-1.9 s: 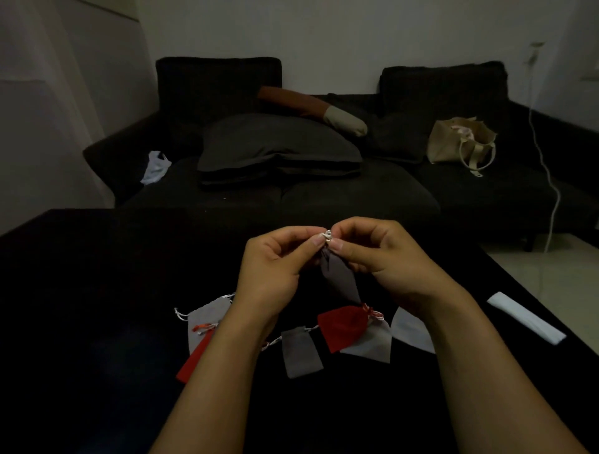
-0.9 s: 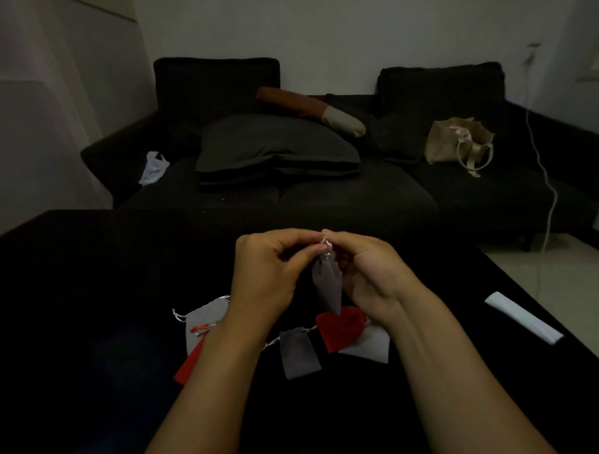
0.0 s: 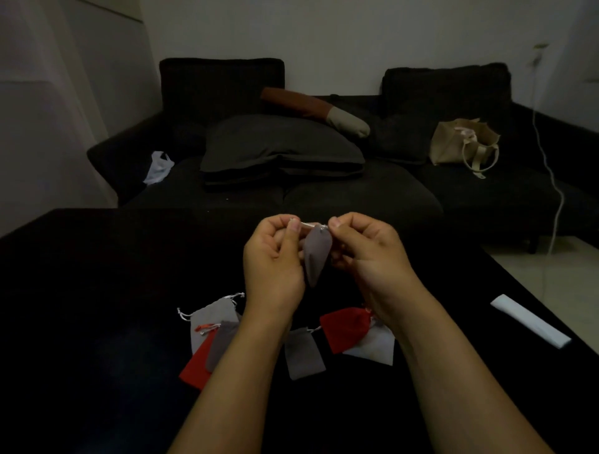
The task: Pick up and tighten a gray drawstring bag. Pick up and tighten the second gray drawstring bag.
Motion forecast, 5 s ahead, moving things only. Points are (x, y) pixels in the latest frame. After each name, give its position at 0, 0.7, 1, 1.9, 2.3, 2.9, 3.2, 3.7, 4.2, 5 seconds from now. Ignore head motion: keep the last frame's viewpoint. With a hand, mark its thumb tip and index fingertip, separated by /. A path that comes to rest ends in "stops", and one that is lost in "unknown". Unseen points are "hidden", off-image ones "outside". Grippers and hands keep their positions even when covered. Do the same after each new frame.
small dark gray drawstring bag: (316, 253) (352, 278) (364, 313) (327, 332) stops
small dark gray drawstring bag: (304, 354) (304, 354) (305, 356) (329, 284) (317, 257) (323, 258) (318, 260) (312, 254) (306, 251) (304, 250)
left hand: (293, 220)/(301, 221) (318, 257)/(317, 252) (305, 345)/(290, 318) (327, 274)/(322, 271) (294, 227)/(307, 244) (272, 209)/(283, 225) (273, 206)/(285, 230) (276, 209)/(279, 241) (290, 214)/(303, 222) (287, 216)/(306, 220)
right hand: (330, 220)/(324, 236) (328, 269)/(331, 279) (341, 305)/(346, 309) (326, 238)/(315, 248) (343, 223)/(329, 230) (361, 205)/(354, 229) (349, 203)/(347, 233) (346, 205)/(338, 233) (339, 212)/(321, 223) (328, 224)/(322, 225)

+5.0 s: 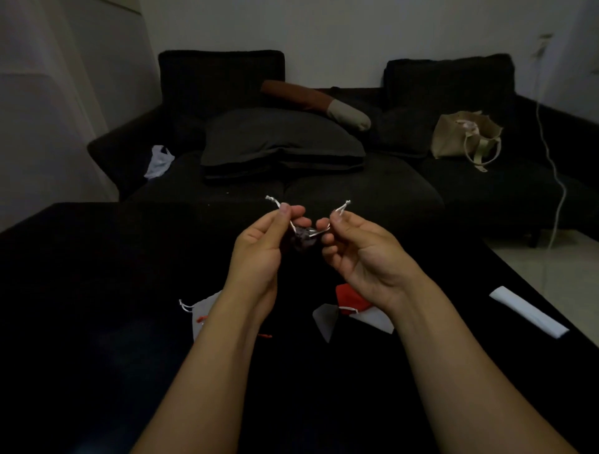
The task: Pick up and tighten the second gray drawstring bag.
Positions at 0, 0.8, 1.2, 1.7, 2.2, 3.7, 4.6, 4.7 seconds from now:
small dark gray drawstring bag: (303, 240) (305, 281) (316, 292) (318, 293) (316, 290) (322, 279) (329, 268) (329, 258)
left hand: (287, 207)/(305, 211) (313, 228)/(326, 235) (321, 238)/(343, 251) (321, 242)/(334, 254) (316, 234)/(328, 257) (312, 239)/(311, 225) (310, 227)/(314, 217) (303, 220)/(309, 212)
right hand: (327, 215)/(321, 216) (330, 220)/(325, 218) (327, 229)/(318, 229) (332, 233)/(319, 229) (326, 234)/(324, 235) (321, 243)/(314, 244) (329, 226)/(317, 229) (332, 222)/(325, 226)

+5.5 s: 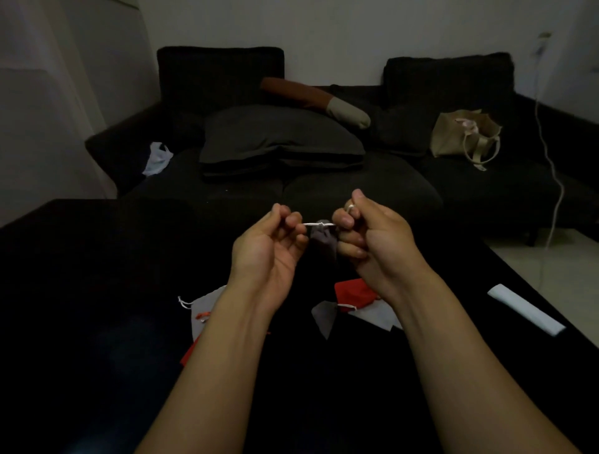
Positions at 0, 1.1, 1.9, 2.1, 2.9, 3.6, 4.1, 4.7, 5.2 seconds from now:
small dark gray drawstring bag: (324, 242) (335, 271) (314, 266) (312, 280) (298, 301) (298, 278) (309, 293) (317, 274) (316, 268)
left hand: (280, 205)/(288, 211) (317, 246)/(328, 257) (314, 233)/(328, 231) (316, 244)/(331, 242) (314, 267)/(321, 268) (302, 246)/(305, 227) (321, 262)/(322, 238) (320, 244)/(326, 229) (320, 231)/(325, 223)
right hand: (354, 191)/(355, 213) (332, 239)/(329, 241) (333, 243)/(329, 239) (324, 249)/(320, 234) (316, 267)/(316, 268) (336, 252)/(325, 243) (319, 250)/(314, 239) (333, 241)/(327, 237) (326, 240)/(324, 235)

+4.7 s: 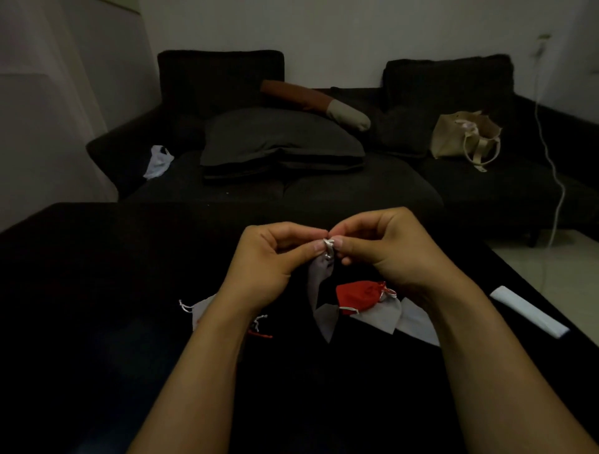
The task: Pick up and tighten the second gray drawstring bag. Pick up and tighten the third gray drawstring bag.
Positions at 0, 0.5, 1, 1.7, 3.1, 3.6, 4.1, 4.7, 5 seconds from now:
small dark gray drawstring bag: (319, 277) (318, 271) (326, 274) (323, 271) (319, 261) (311, 250) (330, 272) (315, 315) (306, 318)
small dark gray drawstring bag: (221, 332) (221, 332) (221, 332) (221, 332) (221, 332) (221, 332) (221, 332) (227, 345) (224, 341)
left hand: (322, 247)/(327, 232) (322, 234)/(327, 226) (324, 236)/(331, 228) (320, 234)/(327, 225) (314, 222)/(324, 229) (290, 214)/(309, 223) (306, 231)/(313, 235) (258, 332)/(236, 288) (218, 351)/(216, 306)
right hand: (335, 244)/(329, 240) (328, 243)/(326, 238) (336, 242)/(325, 248) (334, 237)/(317, 243) (324, 221)/(317, 233) (325, 218)/(323, 239) (326, 226)/(317, 247) (310, 282)/(318, 272) (238, 332)/(250, 313)

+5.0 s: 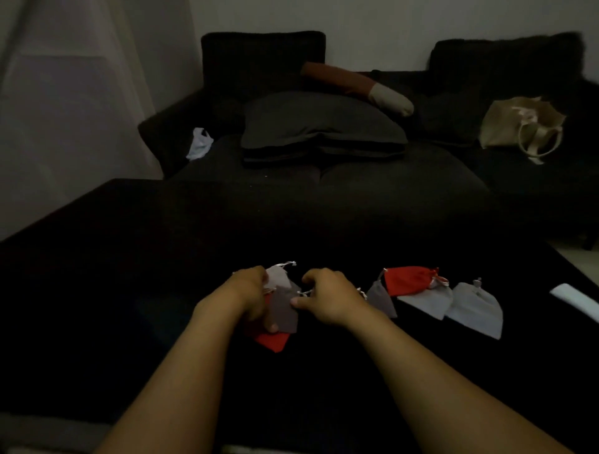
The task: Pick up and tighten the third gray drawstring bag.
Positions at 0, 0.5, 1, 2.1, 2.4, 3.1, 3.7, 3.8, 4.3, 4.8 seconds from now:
small dark gray drawstring bag: (354, 297) (339, 301) stops
small dark gray drawstring bag: (284, 310) (287, 266) (374, 222) (442, 212) (444, 202) (404, 221) (406, 255) (404, 259) (397, 251) (400, 248)
left hand: (271, 320)/(267, 280) (296, 302)/(286, 247) (331, 189)/(350, 195) (336, 173)/(351, 189) (382, 185)/(389, 185) (365, 187)/(380, 186) (386, 218)/(394, 235) (393, 231)/(396, 242) (368, 206)/(385, 227) (384, 220)/(386, 216)
right hand: (290, 305)/(299, 289) (309, 250)/(307, 247) (399, 210)/(392, 225) (437, 175)/(438, 188) (431, 173)/(416, 179) (393, 202)/(386, 197) (388, 209)/(380, 206) (387, 212)/(381, 209) (390, 216)/(388, 205) (379, 236)/(370, 227)

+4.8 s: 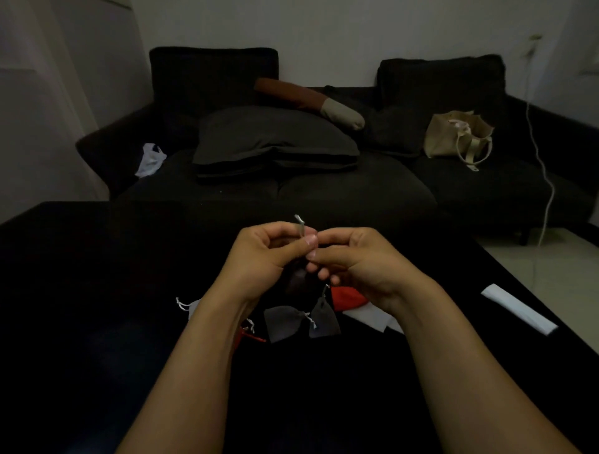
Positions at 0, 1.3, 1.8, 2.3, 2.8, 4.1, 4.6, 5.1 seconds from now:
small dark gray drawstring bag: (299, 279) (295, 277) (313, 275) (309, 264) (323, 236) (316, 300) (299, 275) (300, 283)
left hand: (313, 240)/(315, 236) (308, 235)/(307, 222) (306, 242)/(308, 228) (293, 224)/(300, 221) (286, 199)/(306, 212) (312, 267)/(302, 284) (308, 240)/(320, 251) (308, 253)/(317, 258)
right hand: (309, 257)/(301, 247) (307, 249)/(297, 250) (320, 238)/(318, 242) (329, 230)/(329, 233) (337, 205)/(337, 211) (315, 275)/(314, 281) (313, 260)/(314, 272) (314, 253)/(311, 244)

